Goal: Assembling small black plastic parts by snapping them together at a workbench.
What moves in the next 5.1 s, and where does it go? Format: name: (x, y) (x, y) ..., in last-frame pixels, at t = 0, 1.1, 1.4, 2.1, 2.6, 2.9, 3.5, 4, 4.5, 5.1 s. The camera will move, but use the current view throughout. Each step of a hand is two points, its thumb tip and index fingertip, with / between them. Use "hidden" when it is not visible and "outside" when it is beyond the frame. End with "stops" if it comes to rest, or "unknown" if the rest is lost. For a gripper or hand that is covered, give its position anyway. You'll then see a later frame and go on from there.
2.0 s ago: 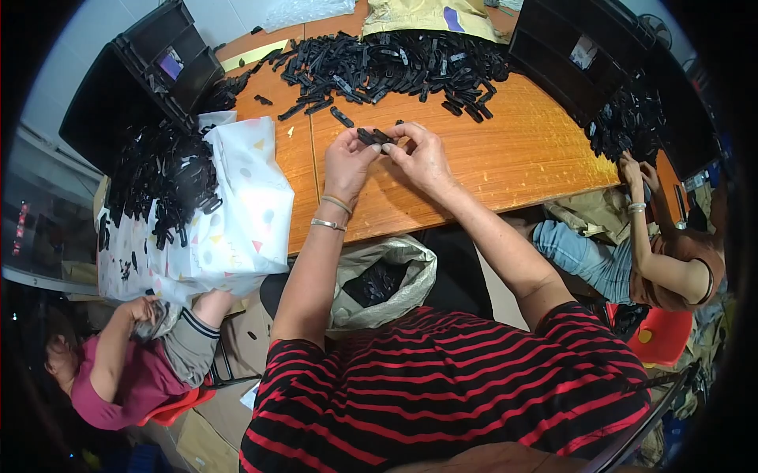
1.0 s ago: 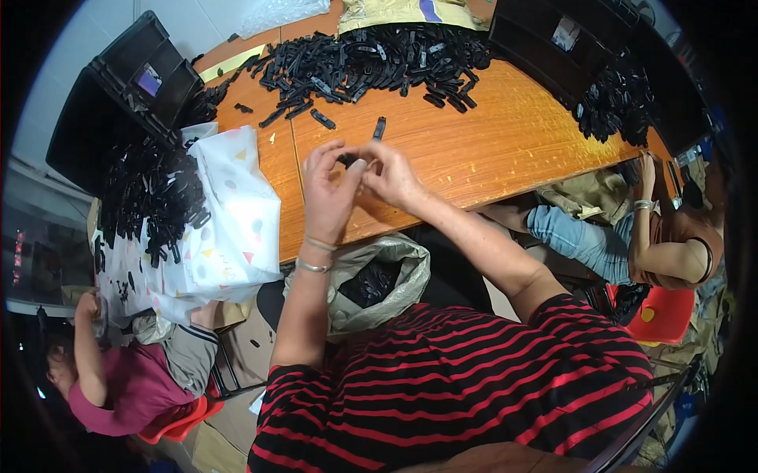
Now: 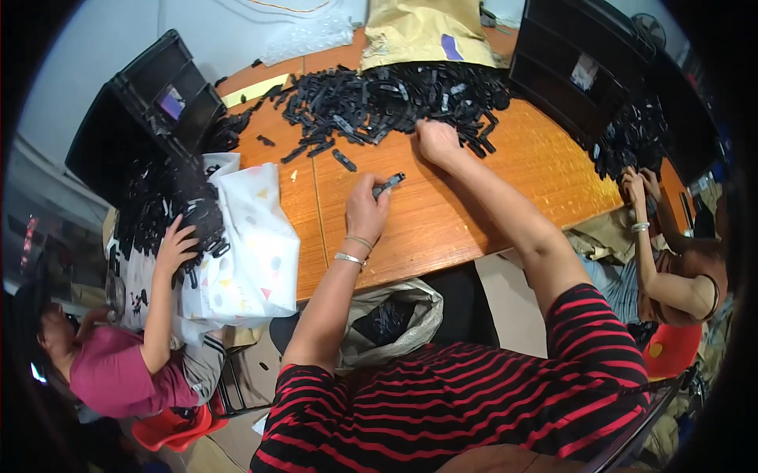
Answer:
long black plastic clip base: (387, 184) (355, 211) (351, 218) (353, 232) (350, 240) (348, 240) (342, 244) (349, 253) (357, 258) hidden
short black plastic clip cover: hidden (391, 184) (375, 192) (373, 205) (373, 210) (378, 201) (367, 216) (370, 227) (379, 235) hidden
left hand: (388, 189)/(382, 183) (372, 196)/(364, 183) (369, 198)/(365, 181) (375, 212)/(366, 192) (368, 219)/(363, 204) (363, 218)/(362, 202) (366, 225)/(357, 200) (368, 236)/(357, 212) (371, 246)/(367, 225) (319, 149)/(308, 137)
right hand: (423, 136)/(422, 129) (395, 191)/(396, 176) (382, 197)/(377, 184) (377, 218)/(379, 202) (379, 221)/(377, 203) (383, 208)/(380, 191) (379, 224)/(373, 210) (370, 242)/(374, 225) (375, 249)/(379, 229) (375, 319)/(358, 293)

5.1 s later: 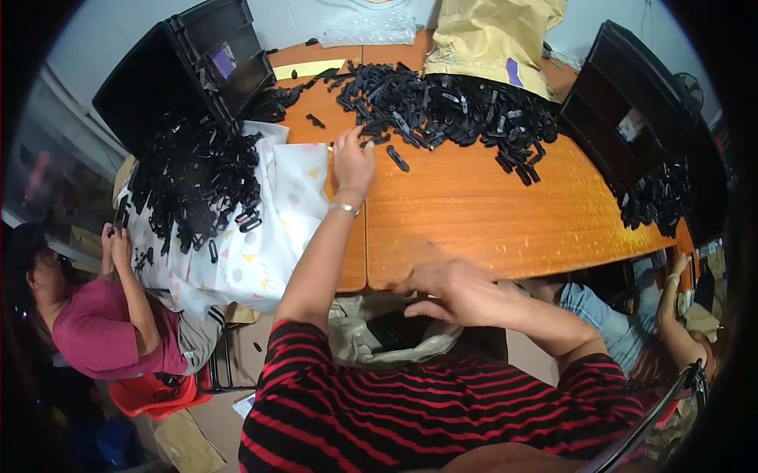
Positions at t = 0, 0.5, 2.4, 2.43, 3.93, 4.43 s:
heap of long dark plastic parts: (388, 101) (388, 101) (388, 101) (388, 101) (399, 134) (389, 131)
left hand: (369, 142)/(359, 128) (384, 135)/(369, 126) (348, 115)/(341, 111) (338, 112)/(328, 106) (404, 74)/(390, 68) (373, 113)/(376, 105)
right hand: (412, 321)/(400, 293) (453, 344)/(399, 333) (481, 191)/(477, 173) (480, 191)/(476, 172) (487, 200)/(480, 177) (482, 198)/(477, 175)

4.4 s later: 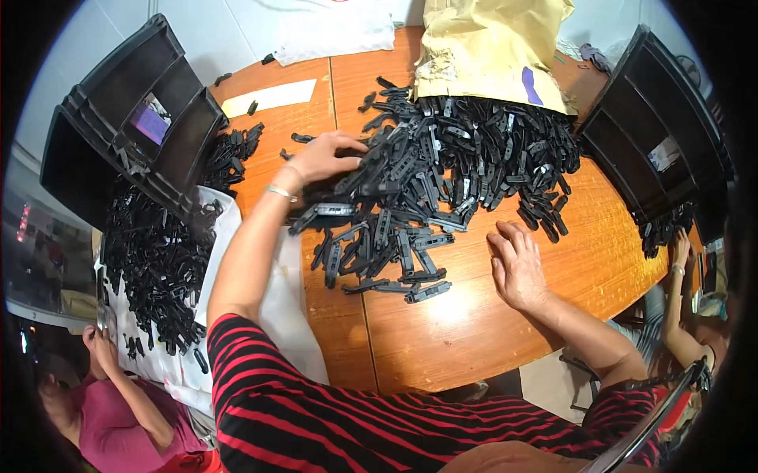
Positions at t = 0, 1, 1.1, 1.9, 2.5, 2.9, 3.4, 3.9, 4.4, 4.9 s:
heap of long dark plastic parts: (385, 189) (391, 232) (391, 233) (380, 223) (375, 218) (382, 226) (382, 235) stops
long black plastic clip base: hidden hidden hidden hidden hidden hidden hidden hidden (436, 345) (422, 357)
short black plastic clip cover: hidden hidden hidden hidden hidden hidden hidden hidden (489, 292) (482, 306)
short black plastic clip cover: hidden hidden hidden hidden hidden hidden hidden (501, 268) (522, 293) (522, 293)
left hand: (358, 155)/(361, 141) (399, 165)/(395, 164) (397, 161)/(393, 161) (469, 157)/(450, 141) (460, 152)/(449, 131) (431, 251)/(429, 217) (435, 297)/(436, 290) (446, 271)/(443, 264) (431, 331)/(436, 325) (428, 363)/(427, 343)
right hand: (503, 258)/(497, 234) (499, 257)/(496, 233) (498, 257)/(495, 232) (490, 253)/(489, 231) (487, 251)/(488, 230) (484, 239)/(481, 226) (480, 224)/(478, 218) (492, 257)/(499, 240) (483, 301)/(490, 285) (494, 299)/(478, 294)

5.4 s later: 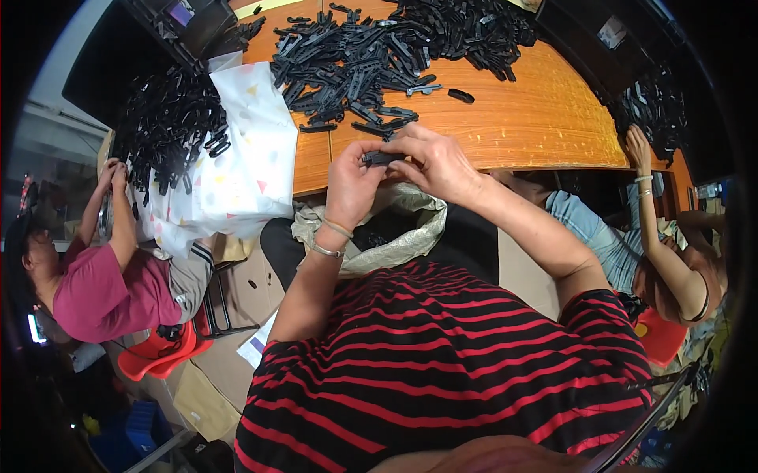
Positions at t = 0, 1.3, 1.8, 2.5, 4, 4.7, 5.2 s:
long black plastic clip base: (378, 158) (377, 207) hidden hidden hidden hidden hidden
short black plastic clip cover: (391, 156) (387, 206) hidden hidden hidden hidden hidden
short black plastic clip cover: (461, 96) (461, 96) (462, 95) (432, 126) (406, 145) (405, 150) hidden
long black plastic clip base: (405, 134) (405, 134) (405, 134) (409, 121) (393, 144) (396, 149) hidden
left hand: (386, 161)/(384, 146) (384, 211)/(382, 198) (398, 167)/(397, 153) (410, 137)/(399, 128) (403, 153)/(396, 131) (406, 159)/(398, 132) (377, 209)/(378, 202)
right hand: (399, 163)/(390, 146) (387, 217)/(391, 203) (460, 99)/(465, 91) (435, 127)/(436, 116) (412, 155)/(408, 138) (403, 162)/(413, 142) (389, 219)/(397, 204)

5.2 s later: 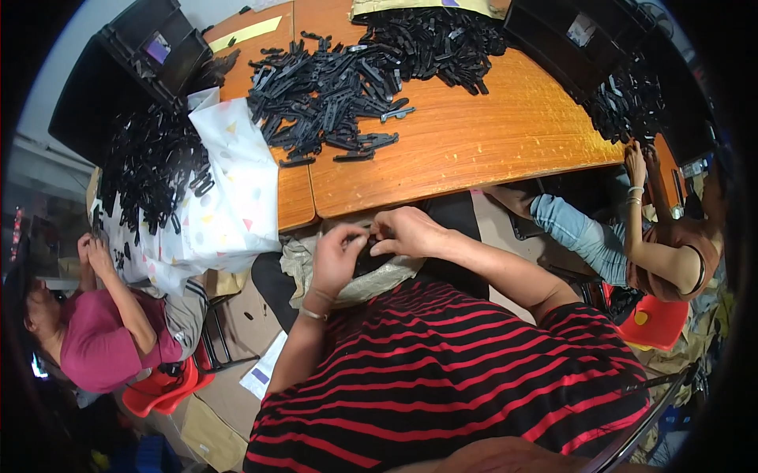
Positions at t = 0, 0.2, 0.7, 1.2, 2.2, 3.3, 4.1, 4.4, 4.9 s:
long black plastic clip base: (353, 156) (353, 156) (357, 164) (356, 178) (342, 180) (349, 207) (352, 203) (352, 205) (341, 202)
short black plastic clip cover: hidden hidden hidden (379, 133) (357, 181) (356, 205) (366, 200) (361, 200) (367, 192)
left hand: (362, 237)/(362, 230) (353, 213)/(351, 202) (349, 165)/(347, 159) (361, 182)/(353, 177) (362, 186)/(341, 158) (358, 210)/(350, 191) (353, 205)/(346, 184) (354, 206)/(351, 193) (346, 202)/(345, 189)
right hand: (374, 246)/(381, 230) (401, 160)/(404, 160) (402, 106)/(401, 102) (374, 140)/(376, 125) (368, 188)/(364, 171) (354, 215)/(359, 200) (368, 204)/(369, 181) (366, 212)/(368, 198) (374, 199)/(372, 185)

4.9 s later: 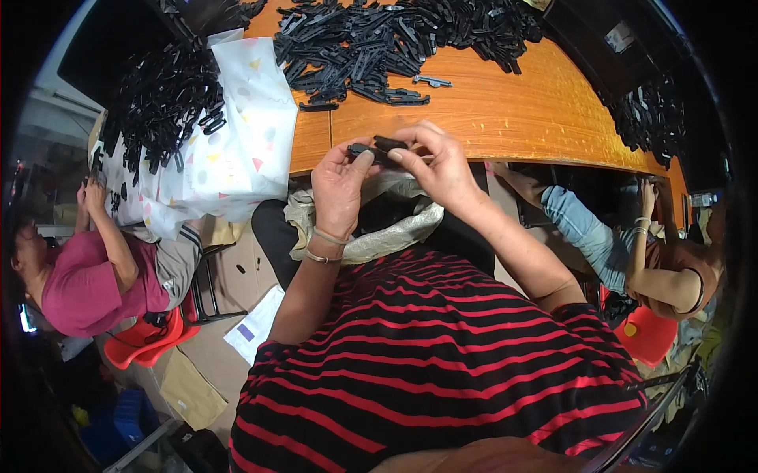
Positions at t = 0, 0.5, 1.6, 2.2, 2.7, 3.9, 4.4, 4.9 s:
long black plastic clip base: (362, 150) (363, 153) (382, 156) hidden hidden hidden hidden hidden
short black plastic clip cover: (390, 144) (375, 153) (388, 154) hidden hidden hidden hidden hidden
long black plastic clip base: hidden hidden hidden (408, 102) (416, 108) (399, 111) (406, 101) (409, 127)
short black plastic clip cover: hidden hidden hidden hidden hidden (451, 89) (430, 102) (418, 100)
left hand: (366, 152)/(366, 139) (384, 161)/(366, 130) (388, 163)/(378, 136) (374, 193)/(373, 180) (405, 111)/(405, 103) (402, 111)/(401, 101) (411, 108)/(407, 92) (404, 107)/(416, 102)
right hand: (397, 152)/(396, 138) (390, 163)/(385, 146) (388, 166)/(396, 145) (396, 200)/(397, 183) (423, 46)/(426, 41) (456, 95)/(454, 82) (428, 113)/(433, 101) (422, 107)/(418, 94)

